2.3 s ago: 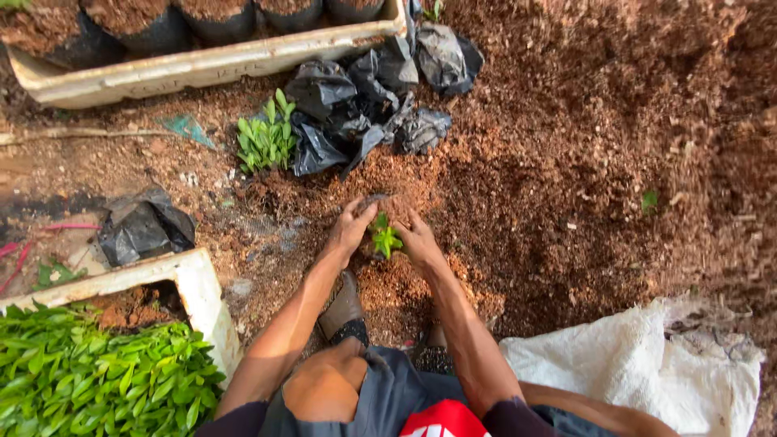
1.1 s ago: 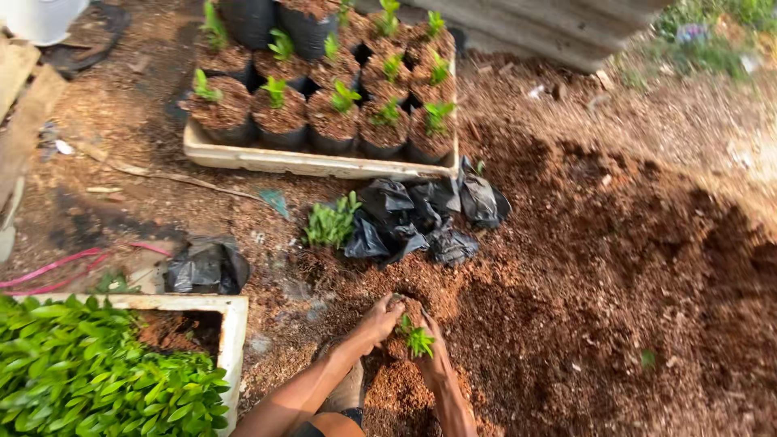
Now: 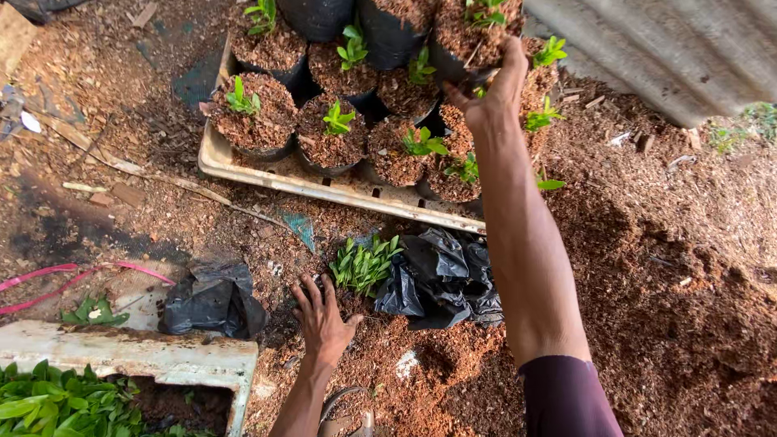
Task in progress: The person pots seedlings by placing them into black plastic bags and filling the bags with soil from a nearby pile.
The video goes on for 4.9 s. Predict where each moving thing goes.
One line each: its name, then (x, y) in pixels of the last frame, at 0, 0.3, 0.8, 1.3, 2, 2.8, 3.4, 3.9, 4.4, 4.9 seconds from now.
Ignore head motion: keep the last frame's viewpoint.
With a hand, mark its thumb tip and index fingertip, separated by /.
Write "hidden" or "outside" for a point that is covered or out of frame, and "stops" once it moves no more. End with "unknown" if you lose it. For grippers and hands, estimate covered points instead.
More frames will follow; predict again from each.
black plastic planting bag: hidden hidden hidden (398, 337) (423, 378) (420, 398) (425, 396) (407, 416) (413, 423) (428, 396)
crumpled black plastic bag: hidden hidden hidden (450, 335) (469, 350) (471, 370) (473, 363) stops
left hand: (361, 317)/(322, 274) (360, 311)/(322, 269) (349, 329)/(314, 301) (397, 369)/(383, 338) (409, 350)/(406, 337) (407, 383)/(416, 365) (391, 394)/(401, 359) (404, 383)/(408, 360) (391, 409)/(427, 392) (408, 390)/(421, 370)
right hand: (510, 42)/(504, 48) (509, 31)/(493, 38) (376, 371)/(375, 353) (487, 418)/(486, 411) (457, 394)/(451, 373) (426, 424)/(432, 398) (461, 412)/(460, 389) (424, 436)/(438, 421) (490, 430)/(544, 414) outside

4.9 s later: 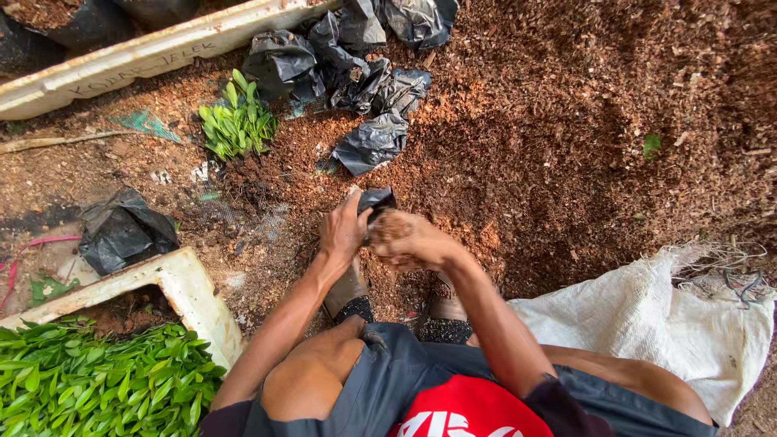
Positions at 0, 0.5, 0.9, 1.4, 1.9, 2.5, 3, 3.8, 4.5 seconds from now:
left hand: (355, 212)/(357, 189) (357, 234)/(359, 210) (359, 228)/(356, 202) (364, 232)/(336, 194) (365, 237)/(345, 207) (366, 237)/(349, 210) (363, 237)/(352, 207) (367, 217)/(359, 190) (365, 202)/(342, 178)
right hand: (387, 246)/(382, 225) (380, 216)/(383, 209) (396, 227)/(402, 212) (530, 222)/(518, 247) (562, 246)/(545, 257) (585, 252)/(564, 240) (599, 232)/(570, 213) (643, 170)/(620, 155) (492, 149)/(514, 151)

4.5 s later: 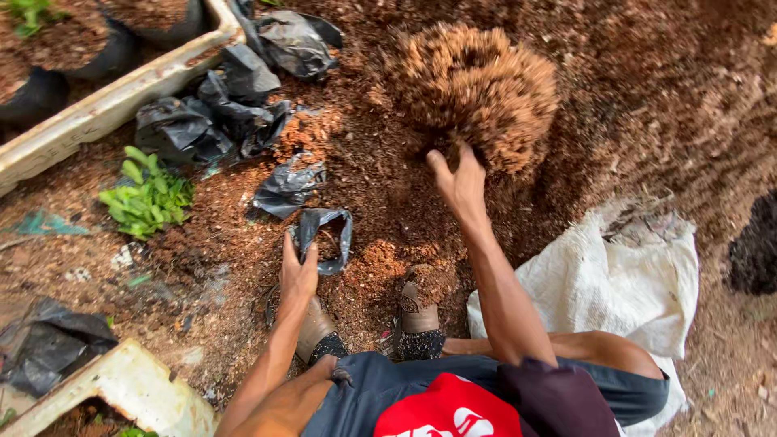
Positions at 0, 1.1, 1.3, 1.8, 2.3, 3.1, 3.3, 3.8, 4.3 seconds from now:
black plastic planting bag: (324, 239) (339, 221) (341, 220) (331, 215) (333, 216) (333, 219) (329, 222) stops
left hand: (310, 240)/(282, 221) (313, 216)/(309, 203) (315, 214)/(313, 203) (310, 220)/(298, 201) (325, 217)/(294, 193) (309, 224)/(311, 202) (302, 222)/(300, 192) (301, 220)/(298, 191) (298, 224)/(308, 194)
right hand: (418, 162)/(442, 157) (388, 194)/(394, 165) (366, 202)/(371, 177) (336, 226)/(329, 217) (382, 208)/(389, 188) (336, 234)/(336, 236) (351, 227)/(347, 198) (371, 216)/(360, 172) (332, 240)/(332, 217)

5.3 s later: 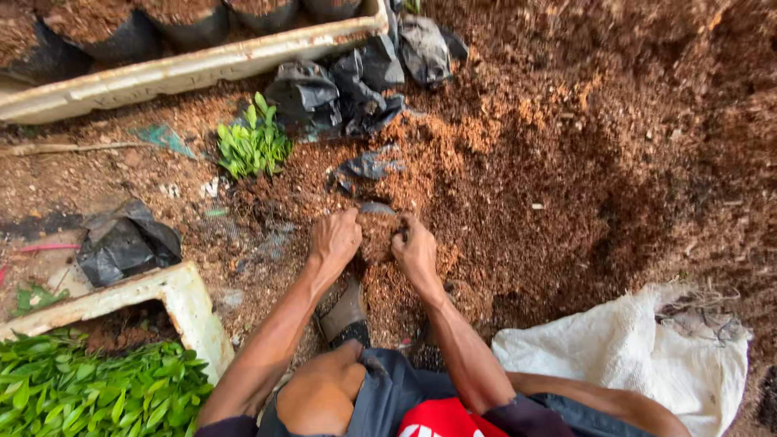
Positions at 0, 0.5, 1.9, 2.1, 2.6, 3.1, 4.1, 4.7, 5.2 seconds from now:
black plastic planting bag: (378, 231) (373, 217) (360, 222) stops
bunch of green seedlings: (254, 142) (254, 142) (239, 153) (238, 154) (212, 153) (189, 154) stops
single green seedling: hidden hidden (279, 160) (287, 189) (334, 225) (324, 186) (302, 198) (359, 217) (379, 225)
left hand: (349, 217)/(351, 217) (352, 211)/(341, 196) (255, 182)/(211, 176) (260, 180)/(207, 172) (232, 174)/(182, 176) (319, 235)/(316, 206) (342, 214)/(338, 205) (360, 221)/(358, 214) (365, 221)/(366, 223)
right hand: (402, 230)/(404, 211) (412, 255)/(434, 222) (266, 189)/(270, 185) (270, 202)/(272, 197) (295, 221)/(297, 211) (325, 228)/(322, 215) (354, 233)/(354, 197) (364, 239)/(379, 212) (393, 230)/(392, 220)

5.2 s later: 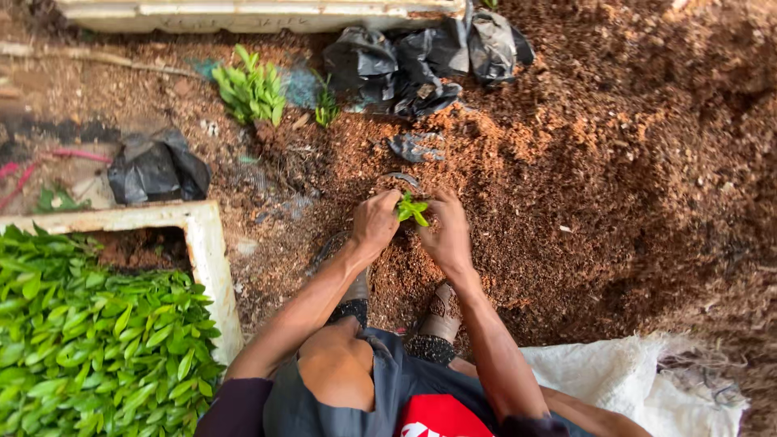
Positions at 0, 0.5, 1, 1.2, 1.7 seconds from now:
right hand: (424, 217)/(426, 207) (426, 222)/(429, 215) (431, 213)/(432, 207) (431, 213)/(433, 210) (435, 221)/(440, 220)

